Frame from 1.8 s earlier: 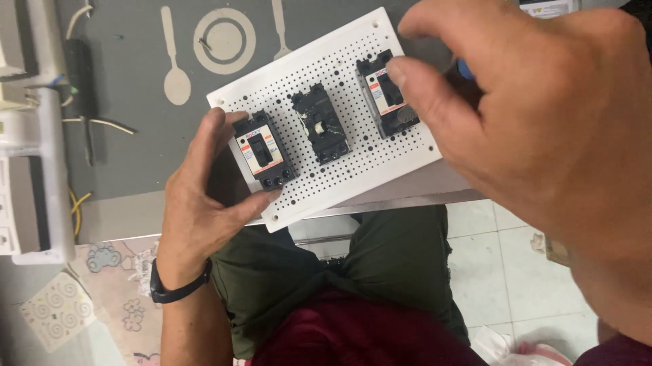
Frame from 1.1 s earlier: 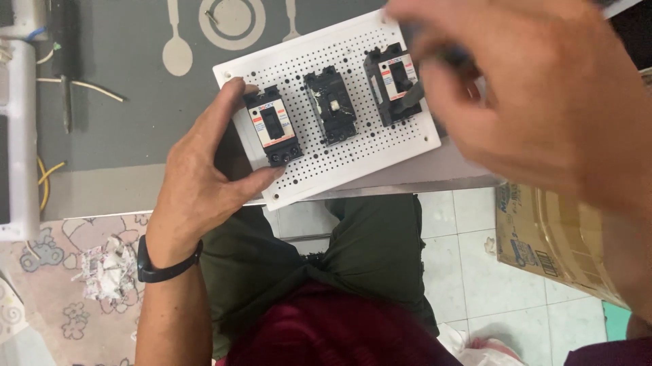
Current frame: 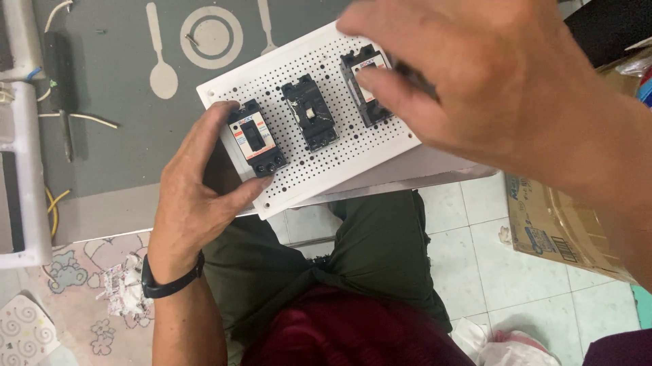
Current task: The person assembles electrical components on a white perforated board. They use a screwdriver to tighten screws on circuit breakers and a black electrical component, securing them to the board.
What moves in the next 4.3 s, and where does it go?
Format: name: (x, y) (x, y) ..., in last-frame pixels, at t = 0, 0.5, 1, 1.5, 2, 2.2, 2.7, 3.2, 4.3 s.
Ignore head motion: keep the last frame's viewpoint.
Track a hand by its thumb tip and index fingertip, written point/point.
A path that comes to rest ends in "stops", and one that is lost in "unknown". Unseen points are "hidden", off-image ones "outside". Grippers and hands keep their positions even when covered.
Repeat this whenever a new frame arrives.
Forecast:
black screwdriver with blue-tipped handle: (405, 75) (405, 79) (395, 83) (400, 86) (429, 67) (468, 62) (437, 68) (452, 56) (439, 53)
right hand: (368, 71)/(346, 33) (373, 69)/(353, 43) (377, 80)/(358, 50) (380, 89)/(353, 55) (379, 46)/(396, 31) (407, 38)/(417, 34) (434, 59)/(393, 34) (425, 41)/(388, 28) (405, 61)/(397, 39)

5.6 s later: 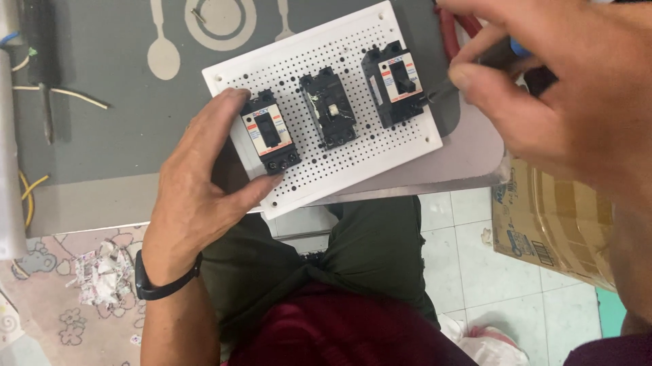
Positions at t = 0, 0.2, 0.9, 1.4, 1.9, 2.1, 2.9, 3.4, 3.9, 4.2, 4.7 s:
black screwdriver with blue-tipped handle: (484, 61) (496, 60) (496, 85) (478, 73) (466, 89) (499, 108) hidden hidden (322, 176) (276, 172) (269, 152)
white perforated board with circuit breakers: (323, 109) (325, 108) (330, 108) (332, 108) (328, 112) (325, 115) (323, 109) (325, 108) (320, 118) (314, 120) (311, 115)
right hand: (457, 57)/(444, 13) (444, 42)/(467, 5) (457, 62)/(462, 51) (445, 64)/(441, 44) (459, 49)/(496, 62) (494, 61)/(497, 60) (366, 151)/(303, 154) (337, 96)/(306, 102) (409, 104)/(377, 100) (318, 105)/(288, 110) (231, 149)/(207, 160)

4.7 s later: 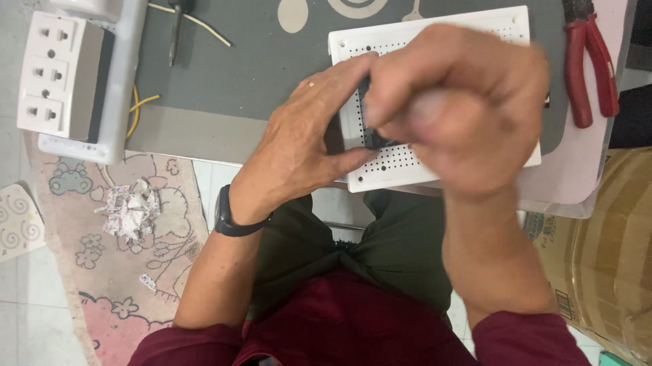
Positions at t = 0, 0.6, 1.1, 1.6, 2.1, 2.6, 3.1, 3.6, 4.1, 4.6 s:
black screwdriver with blue-tipped handle: (453, 116) (489, 73) (407, 57) (456, 56) (503, 55) (550, 54) (544, 47) (490, 37) (640, 29) outside
white perforated board with circuit breakers: (436, 100) (449, 92) (438, 89) (424, 97) (429, 112) (469, 92) (471, 91) (446, 101) (439, 119) (441, 121)
left hand: (374, 157)/(368, 61) (373, 166)/(361, 77) (369, 166)/(359, 76) (367, 167)/(353, 64) (364, 170)/(357, 72) (364, 169)/(373, 88) (366, 169)/(376, 87) (369, 169)/(370, 74) (360, 164)/(365, 60) (326, 158)/(315, 41)
right hand: (413, 104)/(379, 110) outside (520, 38)/(494, 9) outside outside outside (631, 43)/outside outside outside outside

